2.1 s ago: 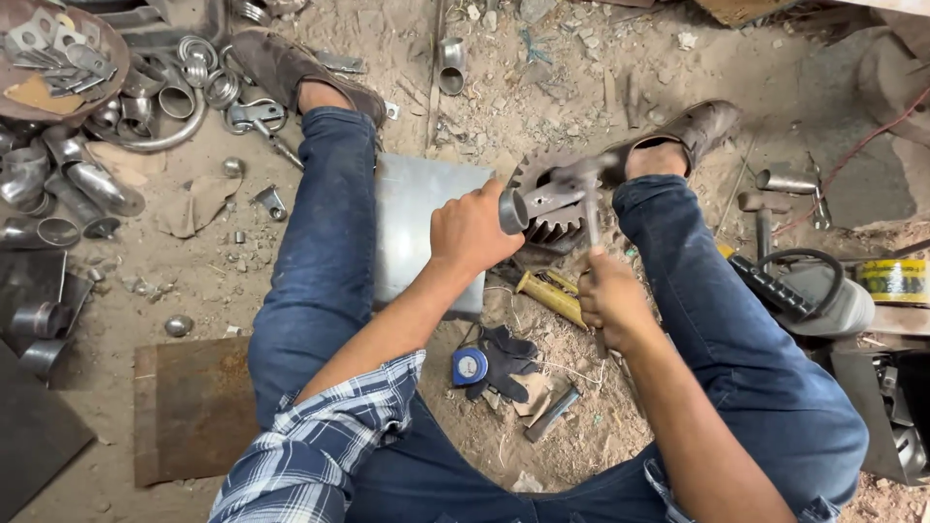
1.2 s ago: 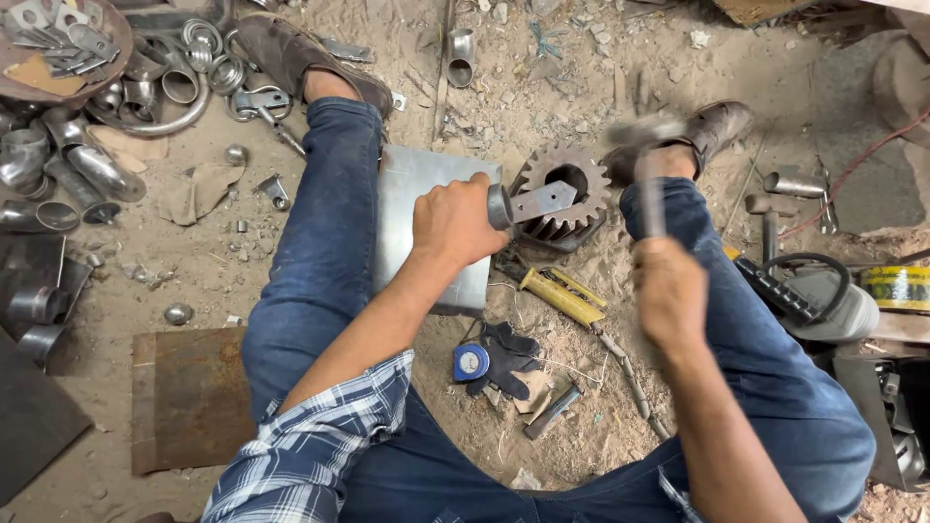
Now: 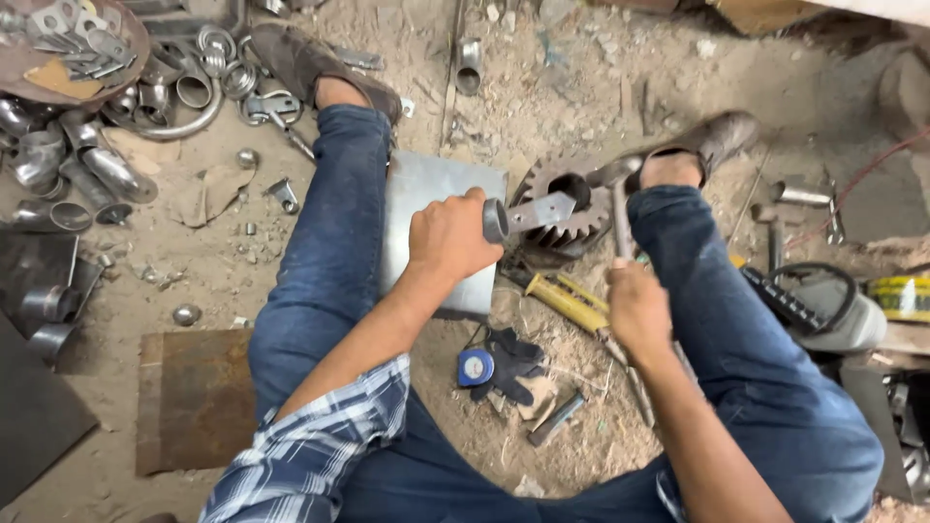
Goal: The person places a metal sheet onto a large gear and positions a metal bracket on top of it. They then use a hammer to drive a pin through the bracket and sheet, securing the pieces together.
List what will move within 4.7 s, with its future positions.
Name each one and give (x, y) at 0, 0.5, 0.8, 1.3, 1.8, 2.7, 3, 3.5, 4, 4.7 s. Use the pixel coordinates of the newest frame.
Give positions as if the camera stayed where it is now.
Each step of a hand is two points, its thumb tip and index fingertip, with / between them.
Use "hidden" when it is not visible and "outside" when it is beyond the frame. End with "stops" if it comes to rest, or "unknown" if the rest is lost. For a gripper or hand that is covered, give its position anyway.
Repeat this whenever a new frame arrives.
metal-handled hammer: (622, 243) (610, 246) (702, 203) (631, 240) (770, 257) (603, 260) (600, 261) (605, 304) stops
bent metal bracket with pipe socket: (526, 215) (524, 213) (524, 213) (524, 212) (554, 209) (551, 209) (557, 203) (545, 192) (581, 241) (582, 243)
left hand: (488, 242)/(473, 209) (488, 240)/(472, 213) (486, 244)/(472, 211) (488, 241)/(471, 213) (510, 235)/(500, 200) (519, 236)/(504, 203) (520, 232)/(505, 198) (516, 246)/(503, 200) (565, 305)/(535, 255) (555, 317)/(539, 269)
right hand: (630, 260)/(623, 281) (606, 262)/(607, 279) (663, 245)/(653, 270) (631, 257)/(626, 273) (721, 286)/(705, 282) (618, 286)/(622, 292) (608, 266)/(612, 282) (600, 327)/(604, 323) (596, 280)/(597, 250) (603, 238)/(598, 249)

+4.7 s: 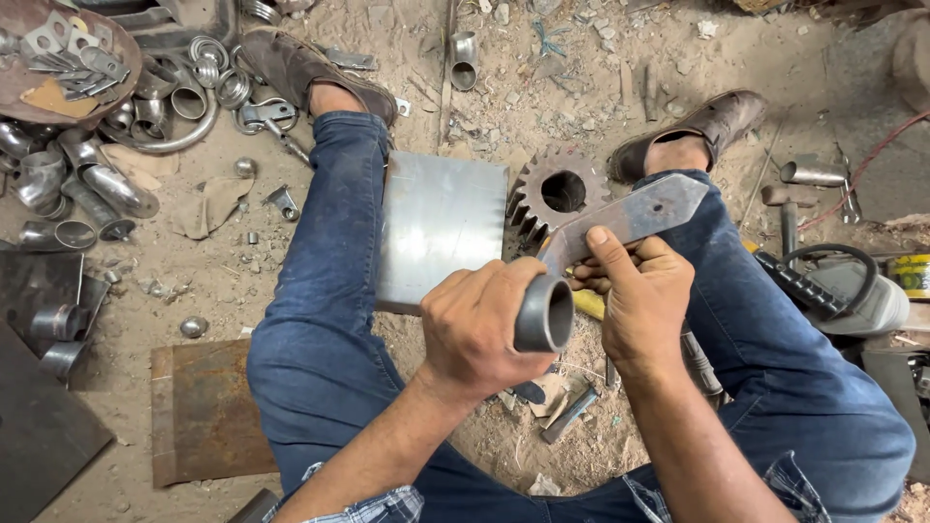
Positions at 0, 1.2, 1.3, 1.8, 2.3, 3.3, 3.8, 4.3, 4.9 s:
bent metal bracket with pipe socket: (584, 240) (702, 288) (707, 288) (699, 293) (669, 294) (660, 290) (669, 288) (698, 280) (600, 259)
large steel gear: (561, 193) (575, 197) (582, 194) (590, 186) (591, 194) (591, 194) (591, 194) hidden hidden
shiny metal sheet: (442, 232) (442, 232) (442, 232) (442, 232) (442, 233) (477, 218) (454, 202) (564, 154) (573, 161)
left hand: (559, 317)/(540, 269) (568, 244)/(593, 175) (584, 242)/(597, 174) (594, 216)/(579, 160) (430, 268)/(382, 231) (460, 236)/(449, 240) (432, 215)/(417, 224) (481, 160)/(484, 161) (513, 171)/(499, 178)
right hand: (607, 234)/(603, 245) (665, 303)/(681, 291) (669, 301)/(685, 289) (666, 304)/(681, 293) (641, 303)/(656, 289) (631, 303)/(645, 285) (640, 298)/(653, 279) (660, 292)/(678, 286) (583, 291)/(599, 281)

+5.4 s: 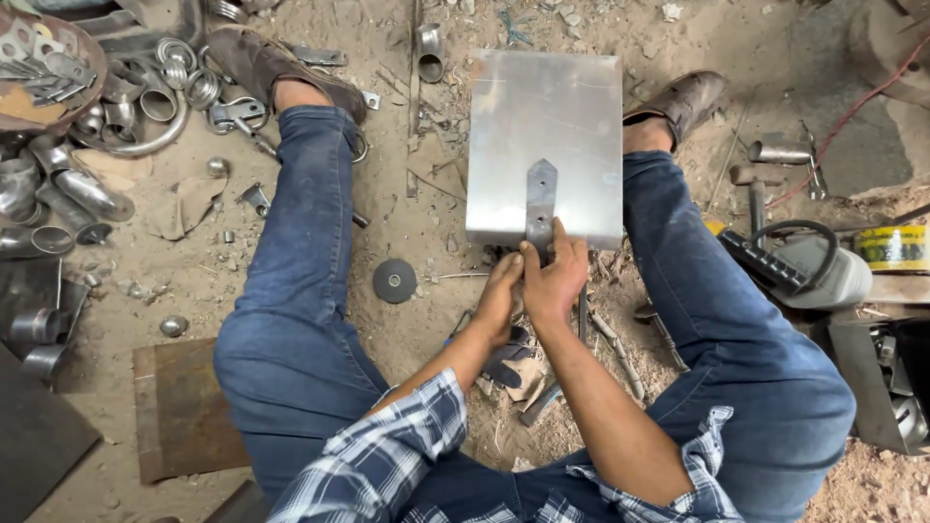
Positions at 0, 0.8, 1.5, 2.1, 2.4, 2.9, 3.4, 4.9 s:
left hand: (512, 258)/(520, 250) (535, 256)/(540, 248) (529, 251)/(533, 244) (530, 251)/(534, 243) (527, 251)/(533, 247) (530, 250)/(538, 244) (529, 252)/(535, 245) (531, 237)/(543, 195)
right hand: (527, 246)/(559, 221) (547, 245)/(569, 224) (588, 228)/(615, 205) (535, 248)/(547, 193) (531, 245)/(547, 190) (530, 250)/(542, 193) (530, 248)/(546, 192) (698, 231)/(740, 170)

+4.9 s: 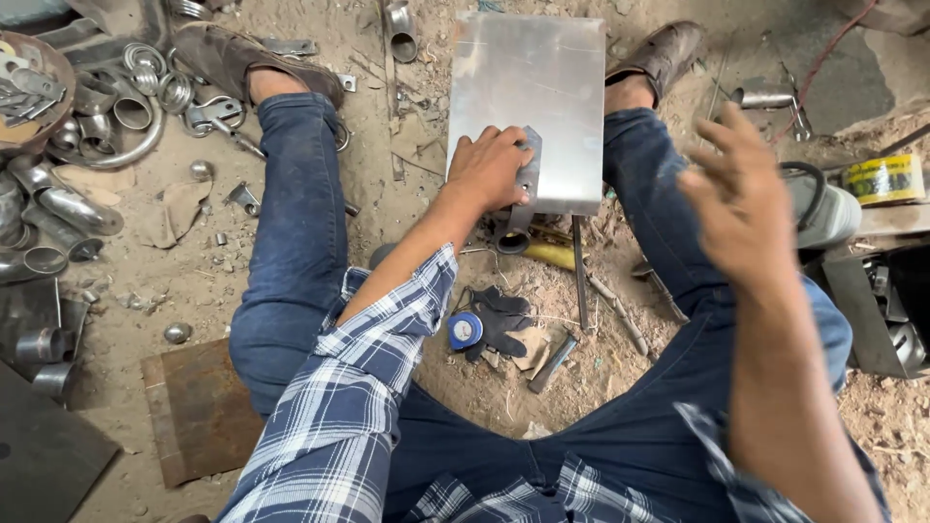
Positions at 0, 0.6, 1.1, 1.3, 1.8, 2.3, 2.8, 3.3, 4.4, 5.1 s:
left hand: (520, 207)/(528, 163) (516, 205)/(532, 145) (515, 206)/(527, 140) (517, 208)/(527, 138) (517, 205)/(526, 148) (517, 204)/(525, 147) (513, 172)/(523, 153) (513, 174)/(524, 154) (512, 207)/(528, 137) (513, 207)/(526, 138)
right hand: (684, 178)/(721, 111) (726, 270)/(733, 244) (492, 250)/(522, 228) (501, 241)/(513, 228) (515, 239)/(523, 226) (513, 245)/(527, 220) (533, 267)/(549, 245) (620, 222)/(620, 207) (599, 225)/(600, 205) (592, 227)/(593, 207)

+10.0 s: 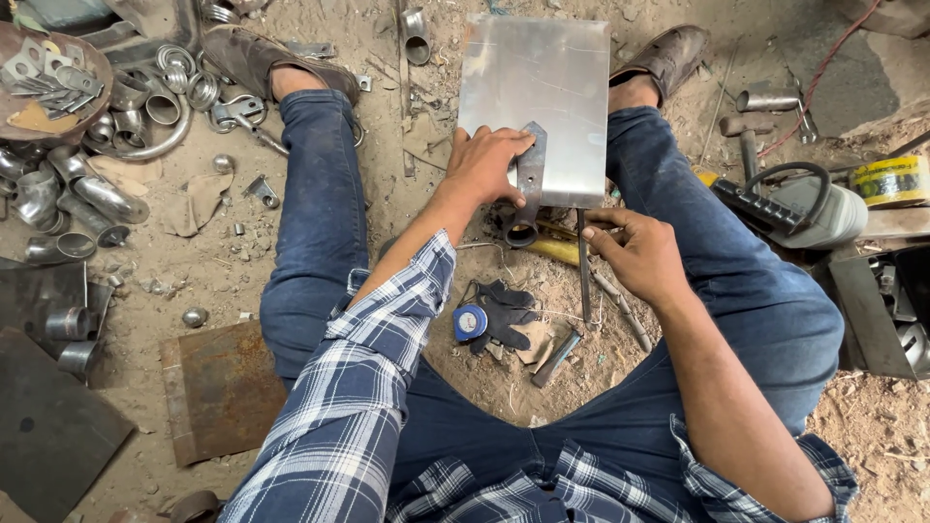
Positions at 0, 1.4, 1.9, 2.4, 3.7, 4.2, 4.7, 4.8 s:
left hand: (520, 214)/(531, 140) (521, 215)/(532, 141) (520, 216)/(532, 144) (521, 215)/(531, 143) (524, 213)/(533, 147) (524, 168)/(531, 150) (527, 182)/(533, 152) (528, 181)/(534, 150)

